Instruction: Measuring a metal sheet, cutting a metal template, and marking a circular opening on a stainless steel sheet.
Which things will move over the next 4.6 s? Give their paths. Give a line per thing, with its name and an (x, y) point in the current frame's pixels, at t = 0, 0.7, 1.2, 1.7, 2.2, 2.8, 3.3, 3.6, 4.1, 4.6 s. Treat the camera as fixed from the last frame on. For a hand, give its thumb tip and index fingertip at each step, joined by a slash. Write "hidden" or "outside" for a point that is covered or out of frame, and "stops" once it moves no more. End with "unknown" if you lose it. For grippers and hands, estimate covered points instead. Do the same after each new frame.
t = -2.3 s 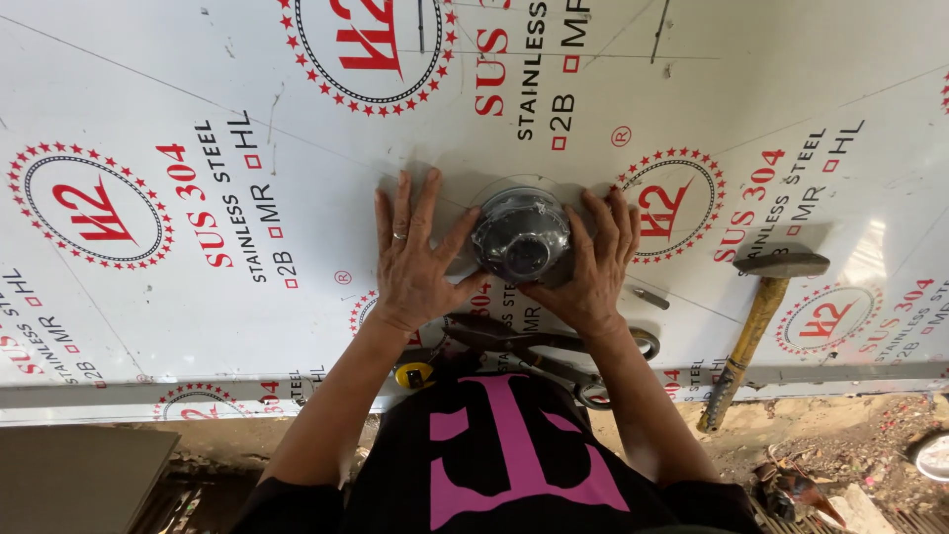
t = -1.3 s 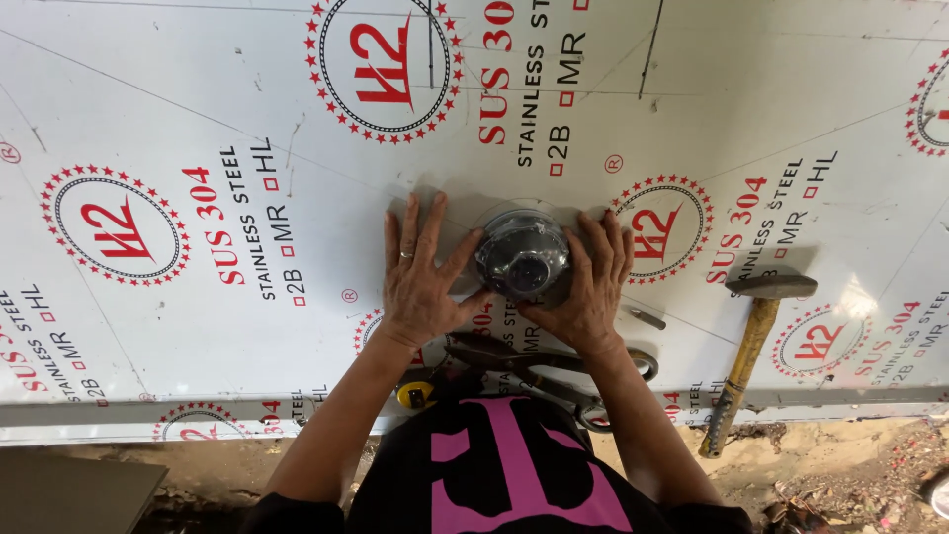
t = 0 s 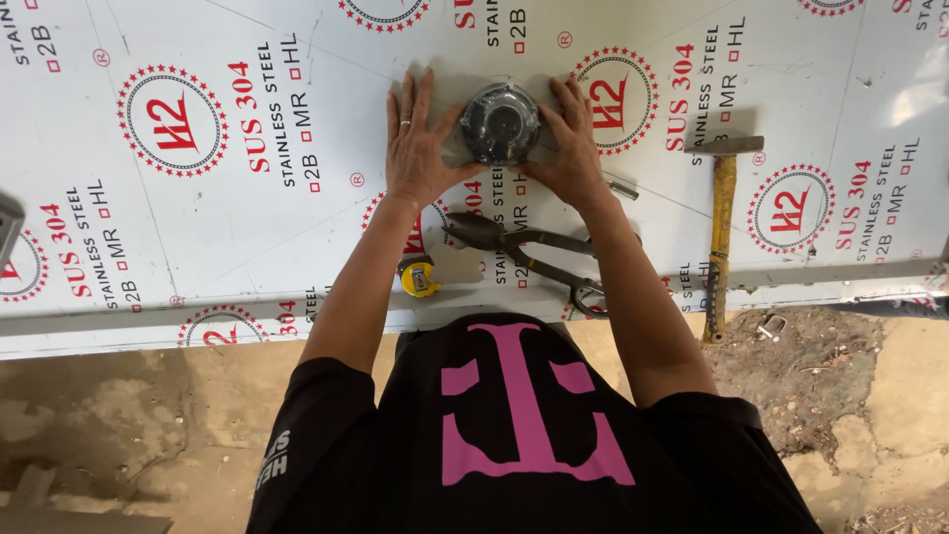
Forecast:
left hand: (484, 168)/(466, 102) (490, 169)/(459, 93) (490, 163)/(466, 101) (485, 166)/(465, 102) (485, 174)/(454, 96) (360, 247)/(346, 243) (355, 286)/(348, 295) (353, 285)/(348, 294) (456, 197)/(412, 131) (470, 166)/(462, 99)
right hand: (516, 170)/(534, 103) (513, 172)/(543, 90) (514, 167)/(534, 95) (511, 169)/(535, 100) (514, 177)/(534, 102) (582, 286)/(648, 272) (572, 305)/(644, 289) (573, 307)/(644, 292) (530, 215)/(586, 170) (504, 180)/(542, 123)

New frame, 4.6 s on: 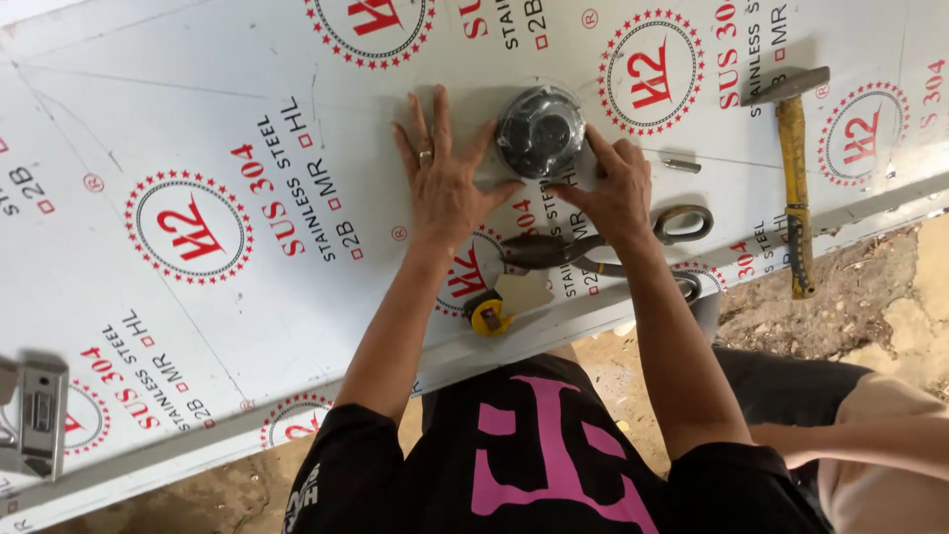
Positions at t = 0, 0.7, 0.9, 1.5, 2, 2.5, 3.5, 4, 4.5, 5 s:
yellow-handled hammer: (795, 171) (795, 171) (795, 171) (795, 171) (795, 171) (795, 171) (795, 171) (786, 157) (710, 184) (137, 386)
yellow tape measure: (488, 314) (488, 314) (488, 314) (488, 314) (488, 314) (488, 314) (467, 386) (402, 447) (284, 460) (80, 442)
notched sheet metal template: (523, 290) (523, 290) (523, 290) (523, 290) (523, 290) (523, 290) (464, 340) (350, 391) (241, 440) (79, 403)
small metal punch: (681, 165) (681, 165) (681, 165) (681, 165) (707, 153) (638, 240) (516, 350) hidden hidden hidden
left hand: (518, 193)/(496, 126) (517, 181)/(495, 121) (515, 182)/(494, 122) (414, 290)/(379, 289) (494, 375)/(466, 383) (512, 350)/(470, 345) (464, 408)/(458, 348) (387, 452)/(381, 433) (260, 459)/(260, 443) (92, 426)/(70, 424)
right hand: (553, 195)/(585, 126) (553, 188)/(581, 131) (550, 189)/(584, 125) (689, 187)/(712, 155) (717, 167)/(720, 160) (618, 268)/(613, 243) (490, 368)/(495, 360) (768, 173)/(800, 163) (686, 202)/(710, 198) (128, 395)/(162, 376)

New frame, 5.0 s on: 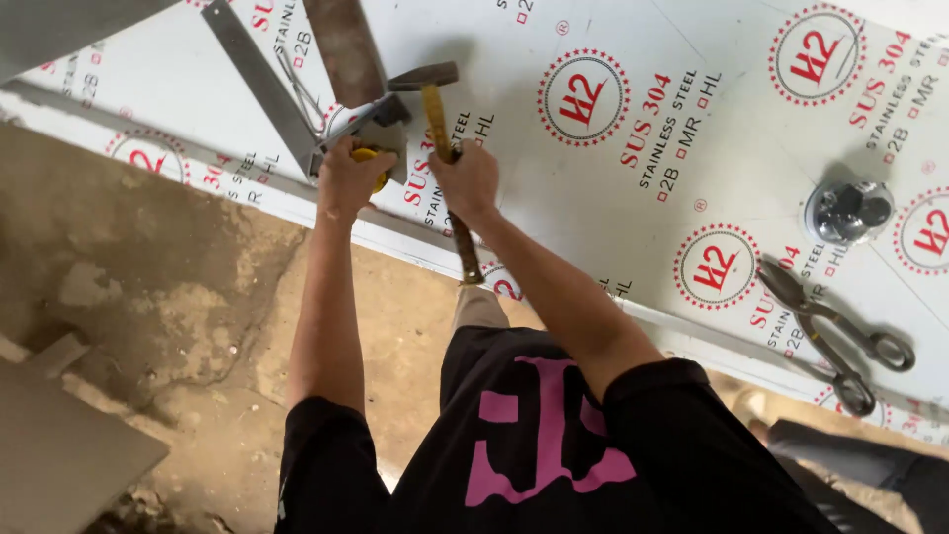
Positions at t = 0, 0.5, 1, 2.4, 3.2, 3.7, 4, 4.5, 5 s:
large dark tin snips: (810, 311) (810, 311) (806, 316) (335, 254) (381, 293) (375, 282) (373, 298) (313, 335) (408, 269)
yellow-handled hammer: (446, 160) (427, 166) stops
yellow tape measure: (369, 166) (366, 186) (367, 194) stops
notched sheet metal template: (385, 142) (392, 177) (392, 178) (392, 178) (392, 178) (392, 178) (384, 176) (381, 162) (460, 280)
left hand: (391, 162)/(368, 151) (392, 199)/(359, 165) (535, 220)/(526, 198) (348, 235)/(358, 262) (389, 272)/(394, 295) (394, 274)/(397, 287) (402, 293)/(407, 307) (334, 314)/(348, 324) (438, 273)/(436, 265)
right hand: (433, 161)/(454, 170) (537, 184)/(536, 178) (801, 358)/(851, 323) (493, 258)/(503, 246) (468, 230)/(485, 232) (610, 190)/(618, 174) (387, 228)/(399, 169) (398, 184)/(420, 169) (472, 278)/(491, 279)

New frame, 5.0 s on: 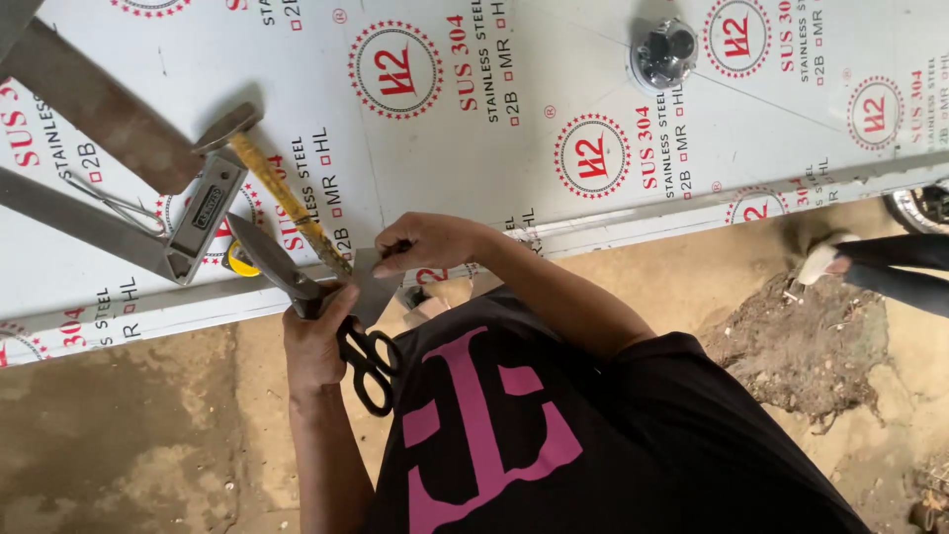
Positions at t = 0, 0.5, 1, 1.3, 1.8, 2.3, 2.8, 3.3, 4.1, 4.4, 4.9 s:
round plastic-wrapped sink drain: (663, 55) (663, 55) (663, 55) (663, 55) (663, 55) (669, 58) (701, 22) (404, 73) (325, 108) stops
large dark tin snips: (314, 300) (436, 210) (420, 241) (313, 241) (180, 207) (183, 196) (193, 216) (193, 216) (193, 216) (193, 216) hidden
notched sheet metal template: (374, 283) (503, 171) (549, 147) (549, 147) (549, 147) (549, 147) (549, 147) (521, 182) (450, 136) (590, 118) (707, 42)
small metal punch: hidden hidden (601, 121) (439, 152) hidden hidden hidden (302, 175) (302, 175) (302, 175) hidden
left hand: (347, 287)/(343, 282) (462, 197)/(461, 216) (439, 231)/(436, 244) (341, 238)/(315, 246) (206, 196)/(156, 205) (206, 195)/(152, 196) (545, 166)/(520, 116) (505, 187)/(493, 188) (437, 178)/(438, 177) (580, 162)/(577, 164) (508, 210)/(501, 217)
right hand: (380, 274)/(401, 266) (528, 169)/(538, 181) (588, 122)/(589, 113) (436, 159)/(428, 148) (331, 164)/(333, 152) (648, 96)/(705, 32) (672, 53)/outside (412, 114)/(404, 15) (477, 141)/(467, 139) (608, 117)/(602, 117) (713, 45)/(716, 41)

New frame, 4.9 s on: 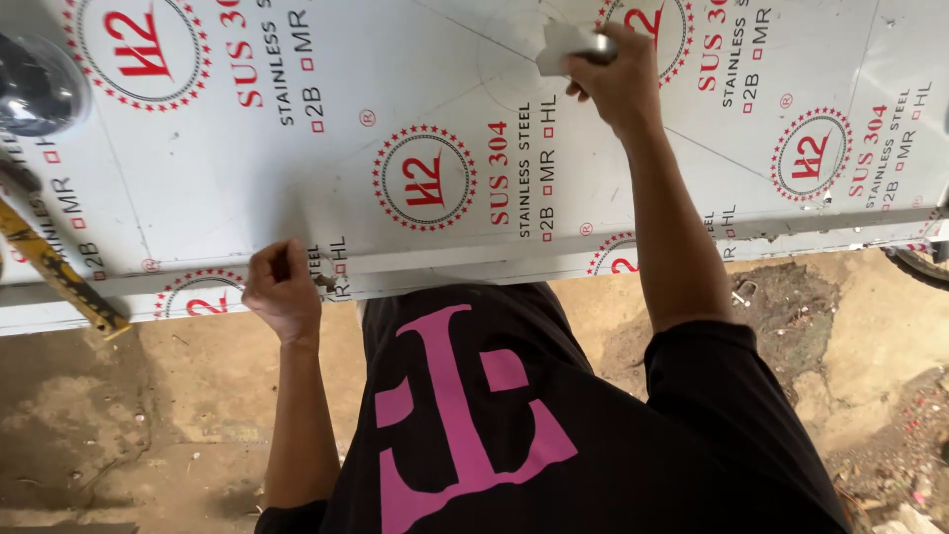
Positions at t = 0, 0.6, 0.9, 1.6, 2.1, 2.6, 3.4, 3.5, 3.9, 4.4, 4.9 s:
notched sheet metal template: (569, 49) (550, 33) (546, 27) (534, 24) (205, 175) (147, 211) (149, 229) (147, 233) (145, 213) (146, 207) (152, 223)
left hand: (295, 241)/(288, 248) (294, 237)/(293, 253) (296, 236)/(294, 251) (297, 239)/(293, 250) (292, 245)/(284, 255) (285, 251)/(275, 261) (281, 253)/(276, 264) stops
right hand: (568, 58)/(576, 51) (553, 44)/(563, 26) (550, 37)/(560, 4) (542, 33)/(544, 12) (220, 184)/(198, 160) (162, 215)/(154, 192) (153, 227)/(146, 215) (153, 229)/(148, 218) (152, 223)/(144, 208) (152, 217)/(144, 207) (158, 224)/(150, 200)

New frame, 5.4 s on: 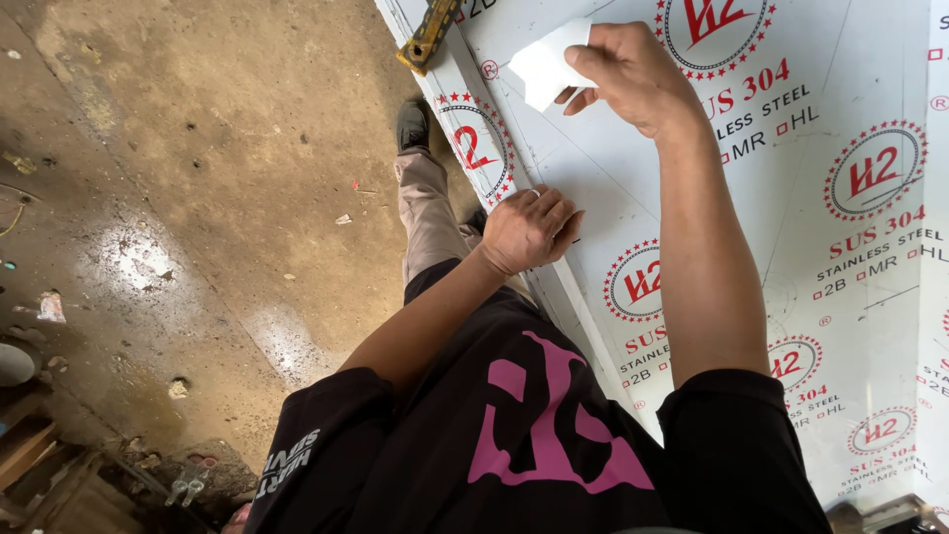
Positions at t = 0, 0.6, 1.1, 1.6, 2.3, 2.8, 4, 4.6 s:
notched sheet metal template: (550, 64) (591, 110) (631, 196) (757, 225) (546, 94) (566, 49) (576, 41) (581, 41)
left hand: (579, 214)/(565, 215) (578, 219)/(572, 219) (582, 212)/(573, 218) (580, 216)/(572, 220) (578, 215)/(566, 215) (578, 213)/(562, 216) (407, 286)/(395, 271) (391, 242)/(380, 225)
right hand: (569, 58)/(570, 73) (608, 127)/(615, 125) (638, 216)/(640, 199) (745, 241)/(757, 228) (564, 93)/(568, 82) (574, 73)/(583, 58) (580, 62)/(593, 49) (580, 67)/(592, 58)

